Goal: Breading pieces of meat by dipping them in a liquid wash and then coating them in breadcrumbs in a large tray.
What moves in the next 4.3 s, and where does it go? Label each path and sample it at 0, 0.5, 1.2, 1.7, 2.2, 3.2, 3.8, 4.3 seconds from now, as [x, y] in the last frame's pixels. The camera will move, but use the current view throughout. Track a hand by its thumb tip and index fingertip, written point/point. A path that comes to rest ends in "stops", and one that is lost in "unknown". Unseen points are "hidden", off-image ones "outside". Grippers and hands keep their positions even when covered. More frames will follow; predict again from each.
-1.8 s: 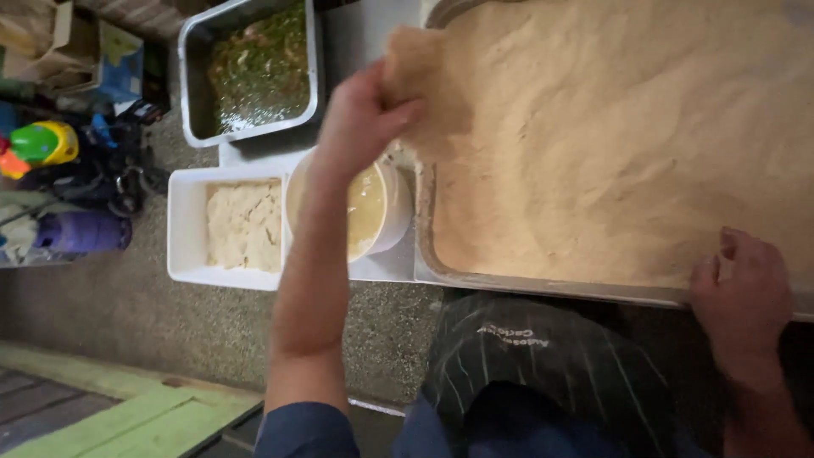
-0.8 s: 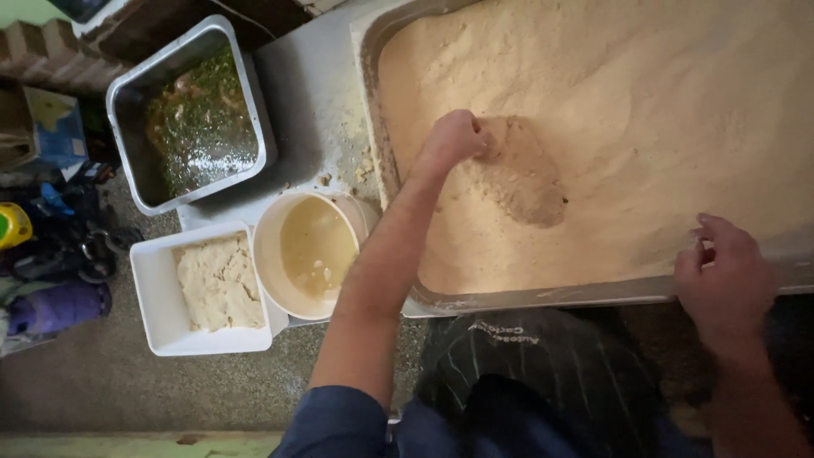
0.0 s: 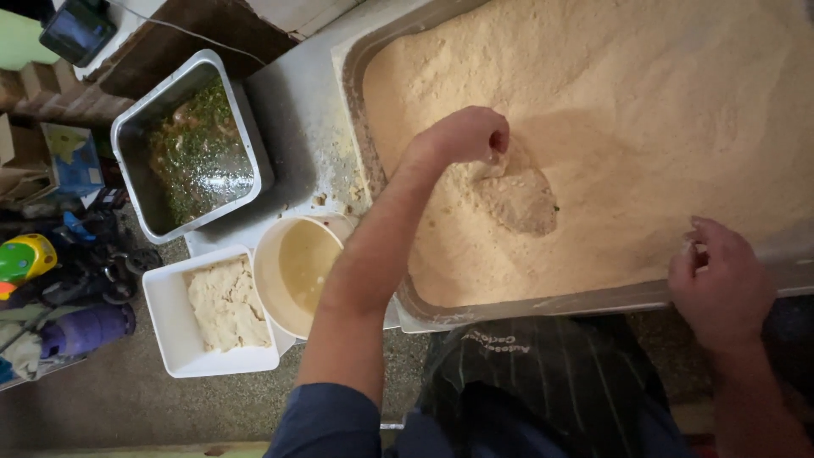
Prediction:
left hand: [482, 151]/[498, 154] [490, 145]/[495, 154] [530, 210]/[518, 147] [534, 201]/[508, 142] [519, 208]/[474, 161] [545, 190]/[493, 151] [517, 195]/[462, 161] [405, 370]/[374, 363]
right hand: [696, 252]/[695, 222] [694, 256]/[694, 221] [694, 255]/[695, 219] [674, 224]/[679, 194] [514, 134]/[506, 120] [498, 141]/[483, 133] [499, 56]/[493, 65] [456, 219]/[417, 182]

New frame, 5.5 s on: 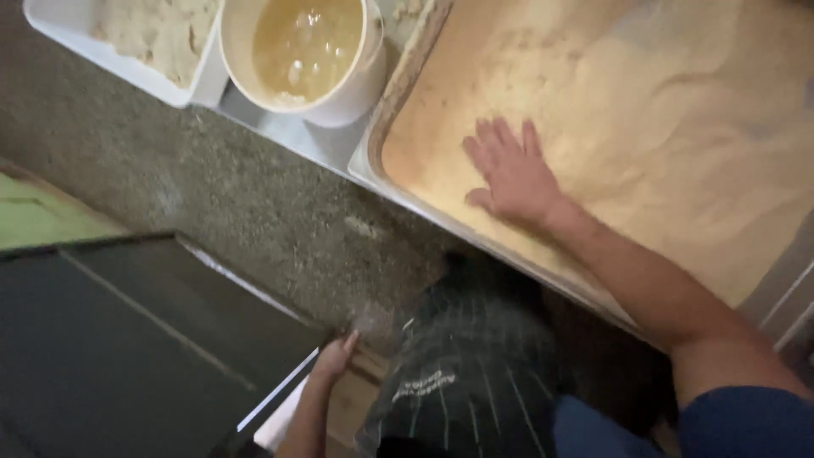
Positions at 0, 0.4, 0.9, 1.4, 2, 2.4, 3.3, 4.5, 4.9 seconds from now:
left hand: [359, 337]/[358, 356] [373, 320]/[375, 316] [363, 347]/[367, 336] [374, 336]/[373, 345] [372, 357]/[370, 372] [360, 359]/[359, 379] [370, 356]/[367, 371] [366, 339]/[365, 362] [368, 332]/[380, 353]
right hand: [465, 195]/[465, 133] [476, 207]/[487, 144] [525, 115]/[539, 55] [476, 164]/[485, 98] [555, 200]/[538, 191] [579, 174]/[549, 161] [615, 158]/[611, 143] [466, 163]/[482, 107] [493, 152]/[518, 100]

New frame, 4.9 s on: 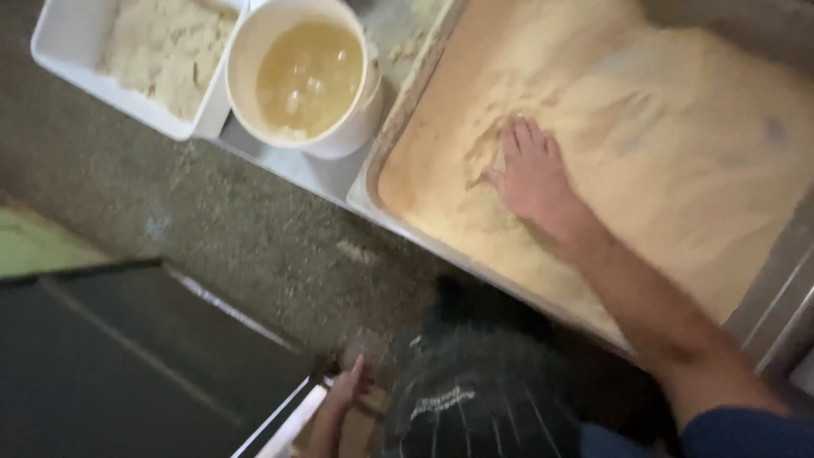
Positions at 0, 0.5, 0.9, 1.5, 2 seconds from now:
left hand: [366, 352]/[378, 373] [371, 371]/[377, 367] [357, 373]/[360, 350] [369, 382]/[366, 394] [371, 384]/[375, 394]
right hand: [488, 176]/[510, 128] [527, 202]/[547, 151] [504, 230]/[519, 175] [477, 167]/[499, 131] [513, 173]/[517, 150]

